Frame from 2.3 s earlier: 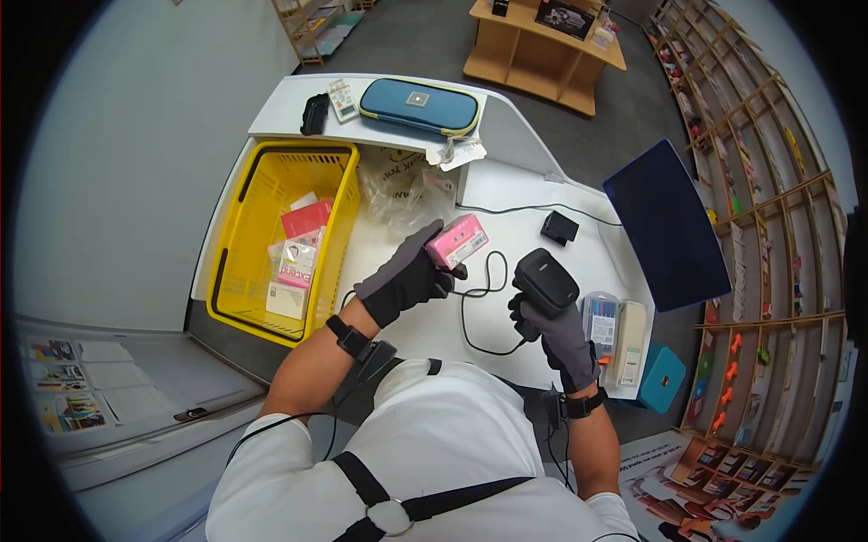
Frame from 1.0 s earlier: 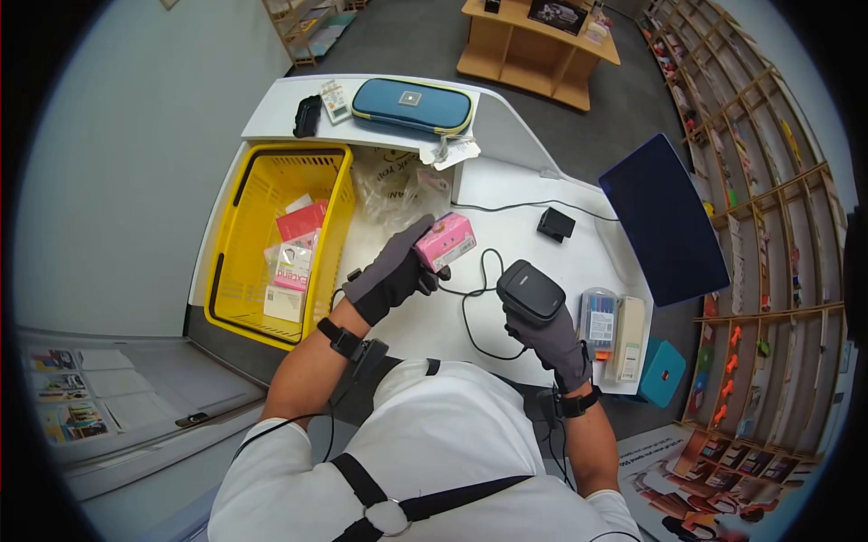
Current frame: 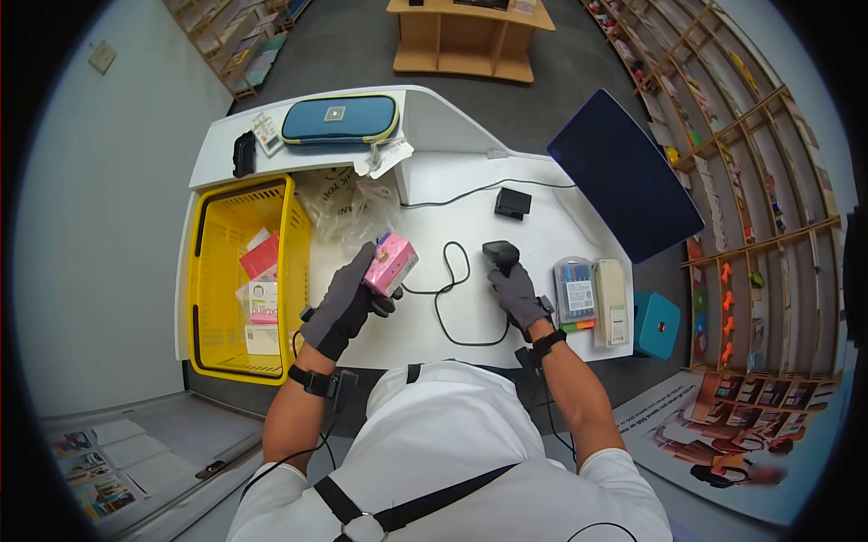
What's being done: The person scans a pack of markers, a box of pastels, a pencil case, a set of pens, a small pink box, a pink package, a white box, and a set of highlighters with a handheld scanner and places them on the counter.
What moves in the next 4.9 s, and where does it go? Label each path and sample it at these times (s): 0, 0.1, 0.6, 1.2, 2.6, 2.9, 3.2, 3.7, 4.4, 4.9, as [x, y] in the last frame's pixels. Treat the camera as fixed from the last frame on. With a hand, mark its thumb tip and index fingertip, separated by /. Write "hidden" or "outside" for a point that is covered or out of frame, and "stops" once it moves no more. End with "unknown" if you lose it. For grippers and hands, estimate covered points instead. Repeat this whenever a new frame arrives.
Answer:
small pink box: [391, 264] [391, 264] [412, 268] [461, 264] hidden [584, 290] stops
black handheld barcode scanner: [502, 260] [496, 259] [489, 262] hidden [493, 271] [492, 265] [488, 258] [474, 282] [425, 275] [444, 270]
long pale pink package: hidden hidden hidden hidden hidden hidden [279, 305] [279, 305] [291, 310] [249, 291]
left hand: [370, 243]/[397, 264] [370, 244]/[397, 265] [393, 250]/[415, 267] [468, 293]/[454, 239] [405, 308]/[403, 281] [418, 329]/[412, 298] [383, 349]/[376, 325] [251, 296]/[244, 288] [286, 276]/[291, 254] [231, 266]/[232, 263]
right hand: [491, 273]/[496, 270] [487, 271]/[493, 265] [482, 279]/[495, 266] [485, 267]/[487, 243] [548, 276]/[574, 239] [487, 288]/[502, 259] [481, 277]/[484, 270] [465, 297]/[460, 293] [419, 288]/[419, 283] [438, 282]/[433, 269]

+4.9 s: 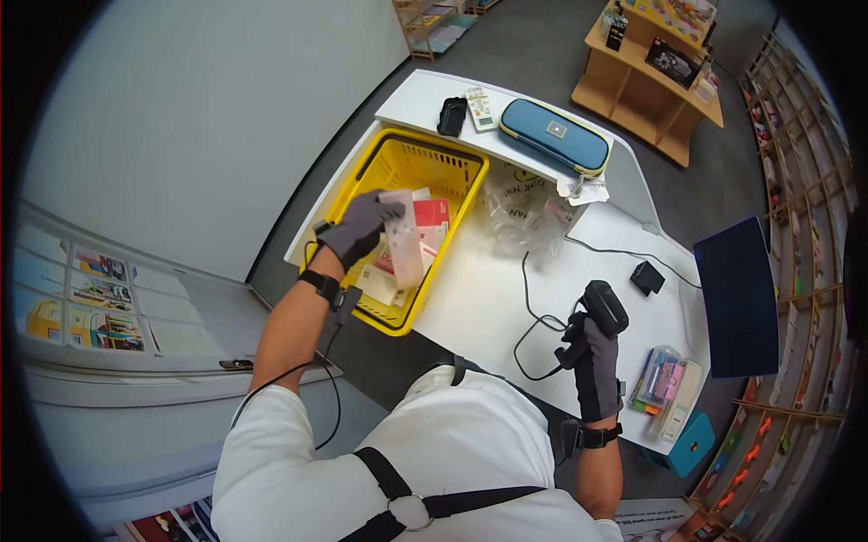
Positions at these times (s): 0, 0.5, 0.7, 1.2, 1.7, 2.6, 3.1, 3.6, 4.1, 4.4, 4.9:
black handheld barcode scanner: [601, 312] [622, 309] [629, 311] [609, 297] [634, 304] [643, 305] [661, 301] [629, 303] [618, 322] [620, 323] [600, 327]
long pale pink package: [403, 238] [478, 224] [503, 232] [552, 270] [572, 281] [561, 326] [597, 285] [566, 256] [521, 193] stops
left hand: [401, 209]/[400, 206] [463, 165]/[480, 156] [515, 203]/[532, 199] [525, 196]/[540, 210] [534, 212]/[547, 210] [534, 313]/[540, 302] [562, 298]/[562, 297] [567, 272]/[567, 271] [527, 215]/[528, 208] stops
right hand: [588, 319]/[585, 305] [613, 315]/[595, 298] [617, 323]/[598, 301] [595, 309]/[583, 288] [608, 316]/[606, 296] [626, 311]/[618, 300] [635, 295]/[629, 286] [597, 314]/[595, 308] [589, 342]/[595, 321] [588, 342]/[597, 318] [578, 344]/[591, 326]

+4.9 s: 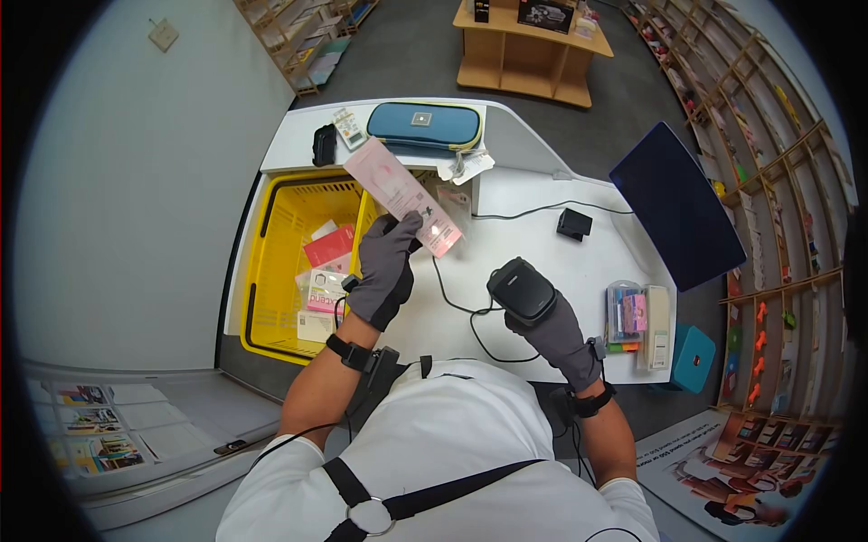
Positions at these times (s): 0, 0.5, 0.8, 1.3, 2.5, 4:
black handheld barcode scanner: [522, 291] [527, 291] [545, 277] [514, 265] hidden [494, 282]
long pale pink package: [403, 196] [406, 204] [412, 214] [439, 234] [485, 257] [659, 321]
left hand: [413, 216]/[414, 211] [416, 223]/[417, 218] [418, 233]/[420, 229] [439, 254]/[441, 246] [484, 264]/[490, 272] [412, 252]/[425, 255]
right hand: [507, 316]/[516, 294] [510, 313]/[517, 289] [530, 292]/[529, 292] [510, 275]/[516, 285] [508, 285]/[512, 249] [665, 332]/[671, 324]

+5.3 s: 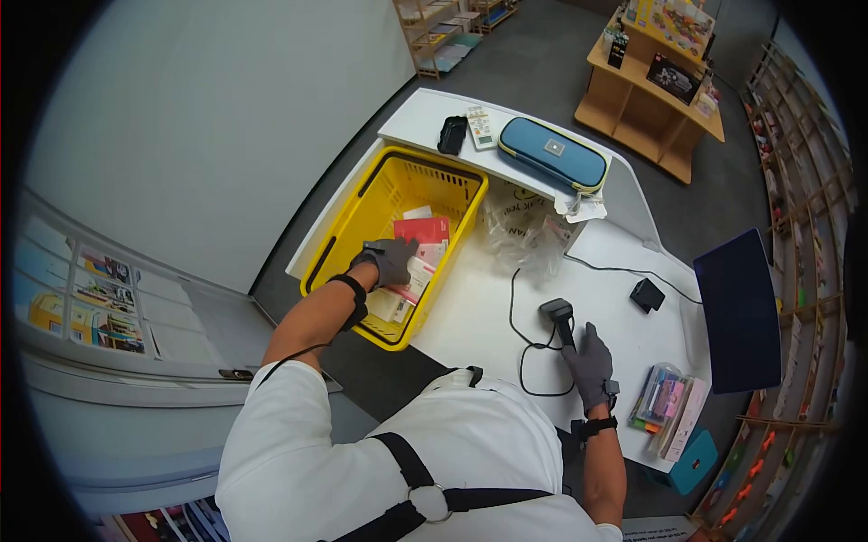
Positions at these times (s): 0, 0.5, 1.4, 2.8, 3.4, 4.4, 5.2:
black handheld barcode scanner: [560, 320] [559, 319] [625, 328] [613, 342] [604, 337] [605, 340] [577, 326]
white and pink Extend package: [414, 278] [410, 282] [523, 237] [503, 256] [517, 278] [515, 275] [542, 287]
left hand: [404, 281]/[411, 246] [403, 281]/[403, 272] [495, 270]/[505, 255] [504, 257]/[524, 285] [519, 284]/[549, 312] [521, 287]/[547, 310] [522, 285]/[531, 283]
right hand: [568, 350]/[595, 322] [560, 343]/[570, 330] [599, 341]/[604, 328] [581, 361]/[595, 341] [583, 348]/[592, 344] [588, 352]/[599, 346] [569, 343]/[570, 340]

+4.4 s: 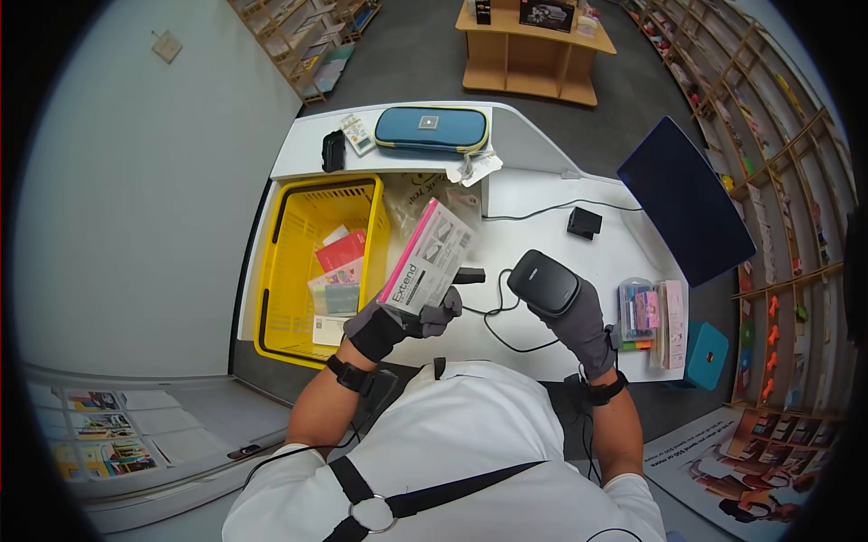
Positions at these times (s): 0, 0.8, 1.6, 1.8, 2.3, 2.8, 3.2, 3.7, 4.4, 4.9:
black handheld barcode scanner: [544, 283] [519, 280] [521, 308] [521, 308] [521, 308] [521, 308] [521, 308] [521, 308] [484, 294] [493, 282]
white and pink Extend package: [427, 257] [460, 258] [465, 249] [479, 249] [514, 251] [606, 281] [597, 286] [584, 269] stops
left hand: [433, 267]/[473, 277] [438, 264]/[448, 259] [446, 262]/[450, 258] [456, 256]/[462, 252] [484, 254]/[494, 248] [421, 254]/[437, 251] [413, 260]/[430, 256] [375, 257]/[394, 250] [298, 258]/[316, 269] [339, 297]/[331, 268]
right hand: [531, 301]/[541, 291] [519, 300]/[520, 295] [519, 283]/[531, 254] [549, 251]/[554, 229] [539, 280]/[534, 266] [606, 298]/[605, 296] [606, 302]/[600, 299] [583, 306]/[596, 294] [496, 307]/[502, 294] [504, 310]/[504, 300]

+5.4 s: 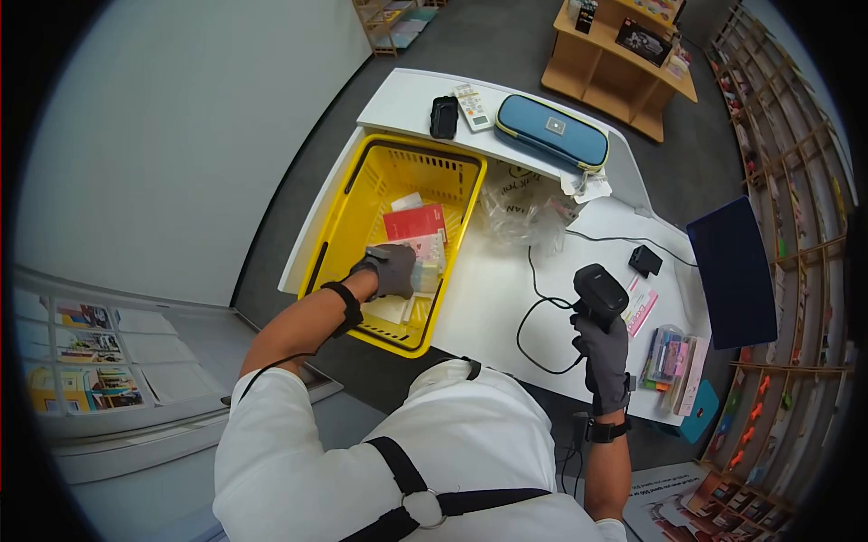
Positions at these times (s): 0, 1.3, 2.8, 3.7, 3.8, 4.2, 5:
black handheld barcode scanner: [599, 295] [583, 294] [614, 300] [574, 311] [577, 310] [569, 310] [574, 317]
small white box: [389, 308] [379, 301] [529, 226] [523, 215] [523, 215] [524, 215] [513, 208]
left hand: [406, 295]/[401, 265] [371, 303]/[383, 289] [520, 223]/[523, 215] [512, 213]/[513, 204] [512, 214]/[513, 205] [514, 229]/[515, 210] [495, 200]/[511, 194]
right hand: [581, 318]/[583, 304] [569, 321]/[570, 299] [580, 322]/[583, 296] [548, 327]/[561, 311] [548, 327]/[561, 308] [545, 325]/[562, 303] [544, 336]/[584, 283]

